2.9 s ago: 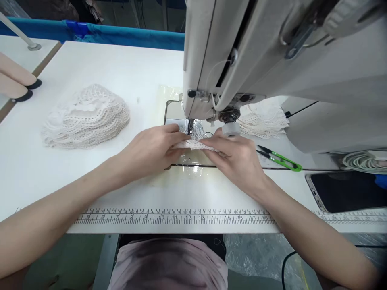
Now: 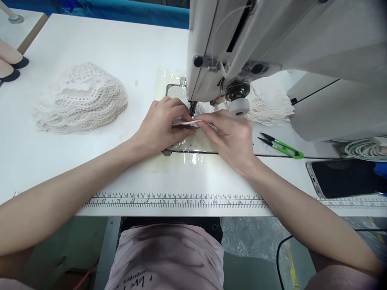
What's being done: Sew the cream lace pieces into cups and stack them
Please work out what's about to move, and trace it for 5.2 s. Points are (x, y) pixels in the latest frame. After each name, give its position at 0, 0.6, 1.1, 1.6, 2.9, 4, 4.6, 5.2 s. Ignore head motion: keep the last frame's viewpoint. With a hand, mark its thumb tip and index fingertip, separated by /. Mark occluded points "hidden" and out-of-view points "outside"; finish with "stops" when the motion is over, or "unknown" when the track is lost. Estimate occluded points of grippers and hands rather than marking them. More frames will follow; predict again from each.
cream lace cup piece: (192, 121) (192, 122) (194, 120) (195, 120) (190, 117) (189, 110) (185, 107) (185, 102)
left hand: (193, 128)/(189, 123) (193, 125)/(189, 124) (187, 123)/(187, 125) (192, 125)/(186, 127) (186, 143)/(195, 133) (185, 137)/(193, 131) (186, 135)/(193, 125) (185, 130)/(191, 115)
right hand: (200, 120)/(193, 121) (198, 122)/(192, 122) (199, 120)/(194, 120) (201, 119)/(195, 119) (204, 139)/(196, 141) (208, 131)/(193, 127) (209, 127)/(194, 122) (211, 127)/(196, 119)

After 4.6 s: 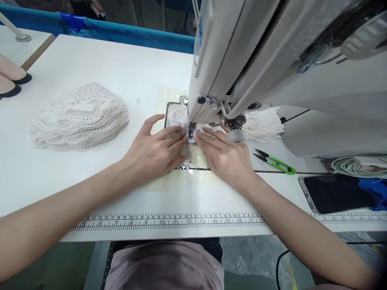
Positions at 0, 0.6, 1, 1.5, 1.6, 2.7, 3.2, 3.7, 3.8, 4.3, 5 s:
cream lace cup piece: (185, 126) (185, 122) (182, 146) (188, 159) (189, 159) (193, 155) (192, 149) (192, 149) (191, 148) (190, 143) (190, 138)
left hand: (186, 153)/(193, 143) (185, 148)/(191, 134) (180, 147)/(172, 142) (186, 153)/(189, 144) (187, 156)/(191, 145) (191, 159)/(194, 144) (187, 160)/(190, 155) (181, 159)/(192, 153) (182, 159)/(193, 153) (183, 154)/(192, 145) (183, 155)/(193, 148)
right hand: (208, 145)/(193, 139) (210, 144)/(195, 136) (212, 146)/(197, 143) (202, 150)/(197, 148) (201, 149)/(198, 146) (202, 146)/(198, 142) (197, 165)/(192, 153) (202, 161)/(192, 160) (202, 160)/(192, 160) (202, 154)/(192, 154) (200, 156)/(192, 150)

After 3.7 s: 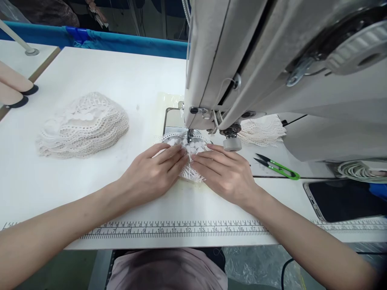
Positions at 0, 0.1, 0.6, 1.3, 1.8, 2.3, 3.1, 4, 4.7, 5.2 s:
cream lace cup piece: (190, 155) (189, 154) (188, 149) (188, 144) (186, 139) (185, 133) (182, 125) (166, 156) (180, 180) (188, 192)
left hand: (179, 165)/(190, 159) (180, 165)/(190, 159) (181, 160)/(190, 151) (181, 162)/(191, 154) (183, 164)/(191, 154) (182, 161)/(189, 151) (185, 157)/(189, 142) (161, 136)/(159, 134) (167, 149)/(154, 152) (183, 167)/(182, 168)
right hand: (200, 167)/(190, 166) (200, 166)/(190, 166) (200, 160)/(191, 159) (198, 161)/(190, 156) (199, 160)/(191, 156) (198, 157)/(191, 151) (204, 151)/(191, 147) (191, 183)/(175, 187) (211, 190)/(202, 201) (191, 172)/(188, 163)

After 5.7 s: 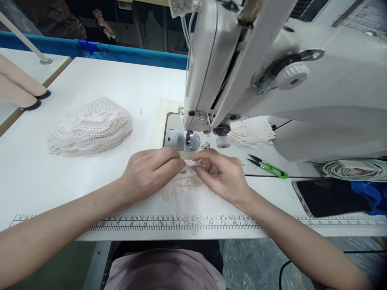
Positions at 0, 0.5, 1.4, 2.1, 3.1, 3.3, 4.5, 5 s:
cream lace cup piece: (189, 187) (188, 187) (190, 186) (194, 176) (194, 161) (194, 161) (197, 151) (194, 149)
left hand: (180, 162)/(182, 164) (180, 163)/(181, 166) (185, 166)/(188, 167) (186, 166)/(190, 162) (188, 165)/(191, 152) (189, 165)/(191, 152) (185, 157)/(191, 151) (186, 150)/(189, 154)
right hand: (196, 164)/(193, 160) (196, 166)/(190, 162) (197, 179)/(196, 186) (192, 153)/(191, 154) (196, 153)/(193, 143) (196, 153)/(193, 144) (201, 152)/(195, 152) (197, 154)/(193, 153)

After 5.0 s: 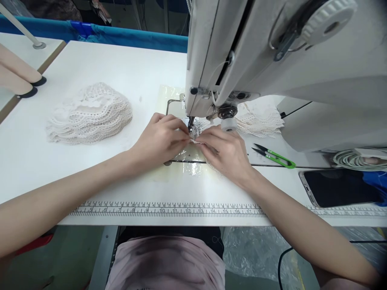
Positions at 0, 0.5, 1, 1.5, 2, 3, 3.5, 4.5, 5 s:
cream lace cup piece: (197, 137) (197, 133) (198, 129) (196, 129) (195, 127) (194, 123) (194, 123) (177, 141) (175, 127)
left hand: (188, 138)/(190, 142) (188, 154)/(193, 143) (189, 148)/(193, 138) (188, 147)/(190, 138) (187, 143)/(190, 134) (187, 141)/(189, 131) (187, 141)/(190, 131) (177, 137)/(180, 119) (189, 154)/(191, 140)
right hand: (200, 142)/(195, 142) (199, 149)/(191, 150) (199, 143)/(191, 142) (197, 146)/(192, 141) (198, 142)/(194, 136) (198, 140)/(194, 132) (201, 138)/(195, 132) (212, 145)/(193, 146) (209, 144)/(194, 147)

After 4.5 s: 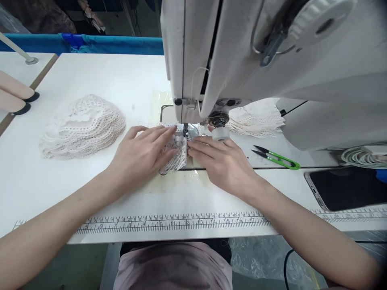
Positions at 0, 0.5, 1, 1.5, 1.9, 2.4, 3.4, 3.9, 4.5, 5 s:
cream lace cup piece: (172, 150) (169, 135) (167, 135) (169, 138) (172, 143) (169, 137) (168, 134) (166, 129) (164, 123) (162, 124)
left hand: (172, 145)/(174, 126) (184, 162)/(187, 147) (185, 162)/(187, 148) (176, 159)/(179, 157) (185, 155)/(186, 141) (179, 155)/(188, 150) (179, 158)/(188, 149) (179, 156)/(187, 145) (178, 152)/(186, 141) (179, 157)/(186, 145)
right hand: (208, 152)/(189, 153) (205, 151)/(190, 155) (206, 150)/(189, 152) (198, 152)/(184, 149) (192, 142)/(187, 143) (194, 155)/(189, 156) (192, 159)/(186, 152) (191, 154)/(188, 147) (192, 151)/(186, 145) (201, 148)/(187, 143)

